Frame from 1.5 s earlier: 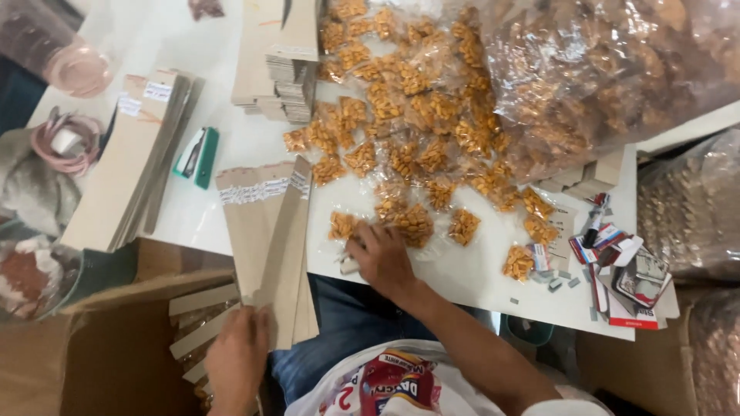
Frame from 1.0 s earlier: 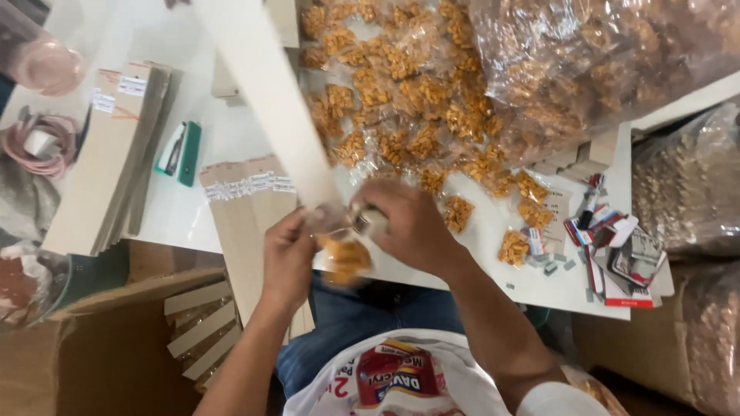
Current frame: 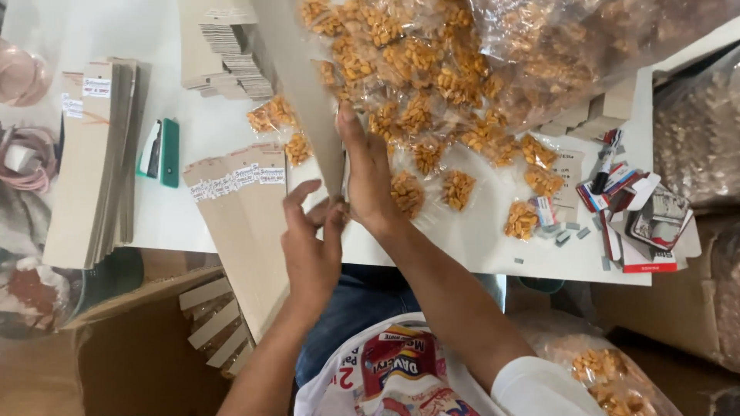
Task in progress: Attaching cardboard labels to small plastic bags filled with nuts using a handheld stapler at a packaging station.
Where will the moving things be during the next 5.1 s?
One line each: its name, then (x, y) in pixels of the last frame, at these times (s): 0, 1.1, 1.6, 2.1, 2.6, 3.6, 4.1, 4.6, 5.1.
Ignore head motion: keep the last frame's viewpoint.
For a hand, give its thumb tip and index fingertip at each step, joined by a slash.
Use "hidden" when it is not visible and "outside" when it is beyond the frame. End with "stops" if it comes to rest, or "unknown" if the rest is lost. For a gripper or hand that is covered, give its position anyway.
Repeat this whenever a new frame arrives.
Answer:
beige handheld stapler: hidden (359, 132) (343, 127) (367, 142) (340, 128) (329, 164) (356, 176) (381, 187) (333, 159)
long labeled cardboard strip: (301, 75) (283, 75) (298, 85) (248, 93) (273, 96) (286, 108) (290, 117) (250, 135) (279, 132)
small clear bag of nuts: hidden hidden (336, 209) (320, 215) hidden hidden hidden (338, 242) (340, 246)
small clear bag of nuts: hidden hidden hidden (378, 169) (334, 209) hidden hidden hidden hidden
small clear bag of nuts: hidden hidden hidden hidden hidden hidden (404, 199) (363, 204) (323, 209)
left hand: (339, 210)/(316, 183) (319, 182)/(327, 203) (319, 204)/(325, 193) (296, 190)/(297, 178) (309, 189)/(320, 213) (280, 179)/(311, 180) (312, 198)/(328, 209) (290, 187)/(285, 185) (300, 185)/(318, 190)
right hand: (347, 113)/(317, 147) (327, 151)/(338, 145) (315, 129)/(302, 141) (335, 153)/(341, 145) (313, 126)/(312, 138) (320, 177)/(321, 156) (324, 122)/(312, 145) (389, 181)/(385, 175) (314, 172)/(328, 158)

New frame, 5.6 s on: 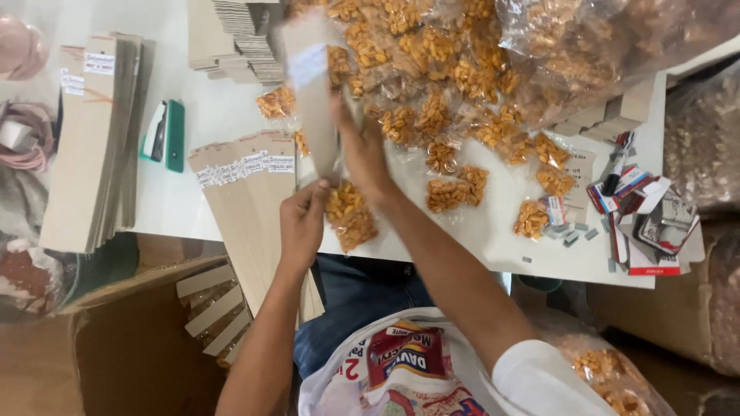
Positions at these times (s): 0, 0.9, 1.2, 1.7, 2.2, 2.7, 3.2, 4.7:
beige handheld stapler: (353, 111) (345, 107) (366, 119) (399, 137) (348, 100) (378, 101) (373, 113) (368, 91)
long labeled cardboard strip: (318, 121) (301, 128) (325, 136) (291, 144) (309, 137) (326, 139) (323, 150) (344, 157)
small clear bag of nuts: (357, 235) (355, 243) (366, 243) (361, 244) (359, 249) (375, 248) (376, 253) (388, 257)
small clear bag of nuts: hidden (333, 191) (343, 202) (322, 197) hidden hidden hidden hidden
small clear bag of nuts: hidden hidden hidden (338, 164) (332, 178) (348, 177) (341, 181) hidden
left hand: (321, 183)/(335, 190) (311, 171)/(332, 178) (329, 188)/(344, 176) (293, 170)/(296, 159) (309, 161)/(325, 175) (320, 170)/(333, 182) (308, 150)/(321, 146) (328, 139)/(343, 148)
right hand: (331, 105)/(312, 128) (314, 98)/(323, 123) (332, 94)/(343, 139) (364, 146)/(368, 150) (313, 103)/(329, 117) (361, 107)/(377, 85) (370, 122)/(364, 126) (343, 105)/(354, 103)

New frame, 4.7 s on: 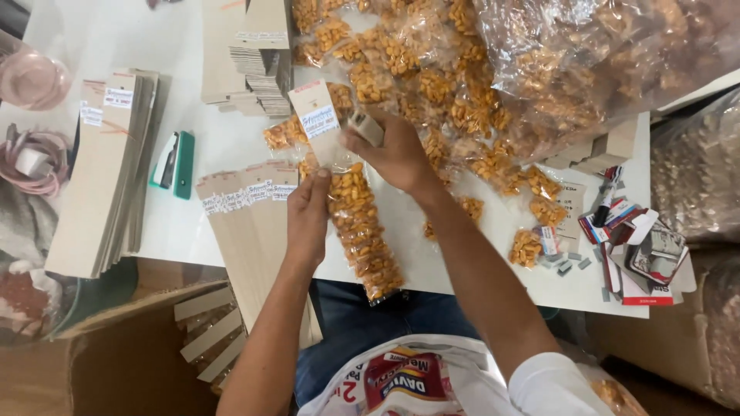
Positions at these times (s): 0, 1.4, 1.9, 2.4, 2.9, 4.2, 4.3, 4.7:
beige handheld stapler: (365, 127) (356, 98) (369, 176) (382, 196) (385, 197) (461, 176) (438, 213) (413, 209)
long labeled cardboard strip: (342, 187) (349, 198) (247, 256) outside outside hidden hidden hidden
long labeled cardboard strip: hidden hidden hidden hidden hidden (267, 248) (247, 237) (268, 120)
small clear bag of nuts: (383, 284) (391, 286) (350, 285) hidden hidden hidden hidden hidden
small clear bag of nuts: hidden hidden hidden hidden hidden hidden (406, 221) (389, 243)
left hand: (327, 171)/(342, 179) (319, 177)/(340, 181) (234, 279)/(226, 252) outside (257, 406)/(262, 398) (269, 329)/(246, 318) (260, 318)/(243, 319) (312, 221)/(320, 223)
right hand: (342, 140)/(352, 138) (330, 91)/(325, 113) (365, 137)/(357, 164) (369, 176)/(373, 186) (374, 180)/(369, 180) (447, 182)/(439, 164) (445, 210)/(429, 179) (388, 220)/(394, 218)

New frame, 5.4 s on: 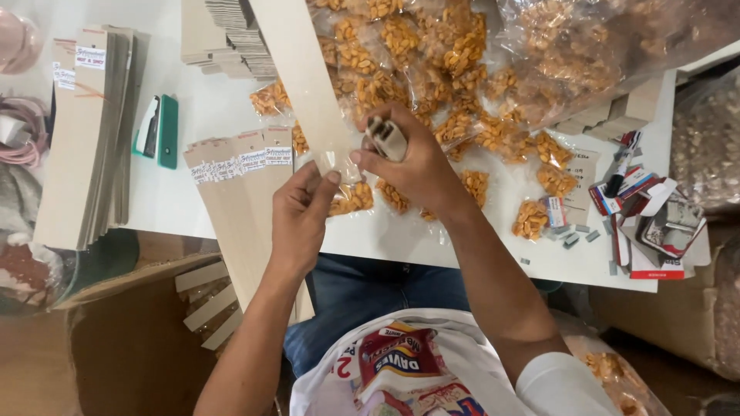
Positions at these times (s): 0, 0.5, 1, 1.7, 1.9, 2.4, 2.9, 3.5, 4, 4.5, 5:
beige handheld stapler: (387, 138) (406, 133) (419, 130) (386, 148) (378, 137) (397, 117) (415, 98) (358, 117) (381, 157) (365, 145) (391, 134)
long labeled cardboard strip: (301, 69) (356, 85) (275, 62) (309, 50) (318, 55) (332, 51) (263, 64) (296, 73) (287, 84) (311, 91) (336, 92)
small clear bag of nuts: hidden hidden hidden (368, 190) (361, 187) (358, 191) (346, 187) hidden hidden hidden hidden
left hand: (341, 170)/(346, 152) (343, 197)/(323, 156) (321, 173)/(326, 185) (338, 174)/(352, 176) (346, 157)/(358, 180) (341, 180)/(352, 189) (318, 163)/(320, 155) (325, 159)/(341, 186) (327, 179)/(338, 181) (308, 161)/(334, 159) (339, 189)/(351, 184)
right hand: (355, 160)/(360, 131) (362, 115)/(345, 134) (398, 147)/(410, 119) (370, 161)/(373, 141) (360, 147)/(369, 137) (373, 85)/(338, 106) (384, 111)/(391, 105) (331, 124)/(344, 124) (385, 174)/(391, 135) (347, 155)/(356, 145) (360, 96)/(344, 111)

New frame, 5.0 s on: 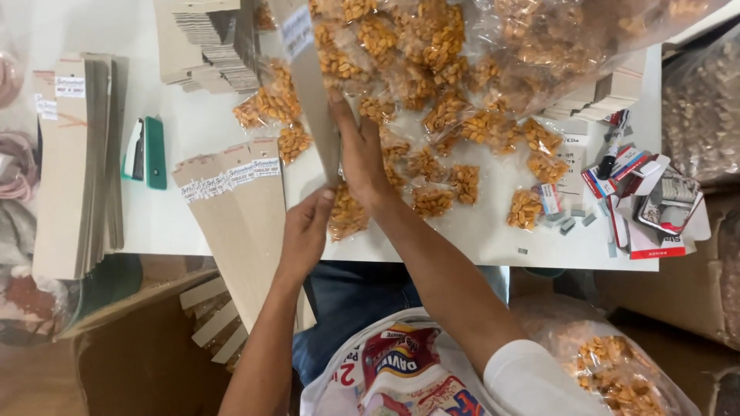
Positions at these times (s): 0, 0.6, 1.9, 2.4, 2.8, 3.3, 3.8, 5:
beige handheld stapler: (371, 135) (400, 119) (396, 122) (346, 104) (338, 131) (342, 126) hidden (344, 97)
long labeled cardboard strip: (312, 98) (292, 111) (286, 123) (308, 125) (294, 143) (302, 137) (331, 147) (332, 153)
small clear bag of nuts: hidden (355, 226) (360, 233) (361, 238) (367, 239) (362, 242) (371, 242) (380, 248)
small clear bag of nuts: hidden (351, 166) (333, 191) hidden hidden hidden hidden hidden
small clear bag of nuts: hidden hidden (367, 175) (343, 186) (332, 189) hidden hidden hidden
left hand: (326, 195)/(339, 188) (312, 173)/(311, 167) (304, 174)/(302, 162) (316, 165)/(332, 182) (306, 174)/(317, 186) (274, 155)/(305, 147) (325, 172)/(337, 164) (321, 162)/(340, 160)
right hand: (335, 100)/(322, 116) (370, 140)/(373, 129) (358, 151)/(364, 131) (314, 104)/(317, 109) (331, 143)/(341, 113) (325, 141)/(334, 131) (323, 61)/(304, 102) (334, 54)/(332, 103)

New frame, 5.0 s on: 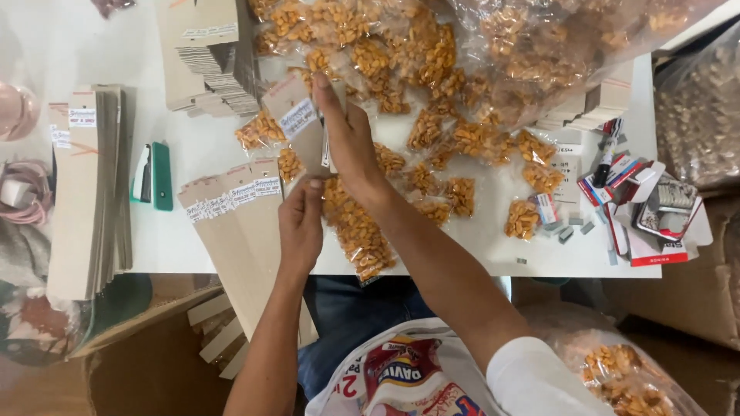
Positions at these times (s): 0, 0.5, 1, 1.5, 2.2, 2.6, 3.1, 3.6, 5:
beige handheld stapler: (333, 121) (421, 93) (333, 120) (321, 108) (323, 117) (309, 87) (394, 181) (408, 203) (362, 244)
long labeled cardboard strip: (325, 173) (320, 175) (328, 182) (334, 189) (323, 189) (335, 199) outside (190, 379) hidden
small clear bag of nuts: (373, 263) (378, 270) (382, 275) (384, 272) (381, 273) (377, 277) (203, 336) hidden hidden
small clear bag of nuts: hidden hidden hidden hidden (314, 170) (330, 191) outside hidden hidden
left hand: (315, 181)/(334, 179) (302, 172)/(302, 155) (307, 163)/(325, 169) (310, 174)/(326, 168) (283, 156)/(308, 148) (312, 177)/(330, 190) outside outside/(194, 386) (304, 328)/(273, 328)
right hand: (321, 82)/(322, 127) (424, 110)/(432, 89) (315, 139)/(320, 107) (314, 81)/(302, 121) (309, 137)/(312, 121) (300, 75)/(300, 118) (374, 146)/(368, 162) (388, 177)/(389, 197) (368, 215)/(368, 222)

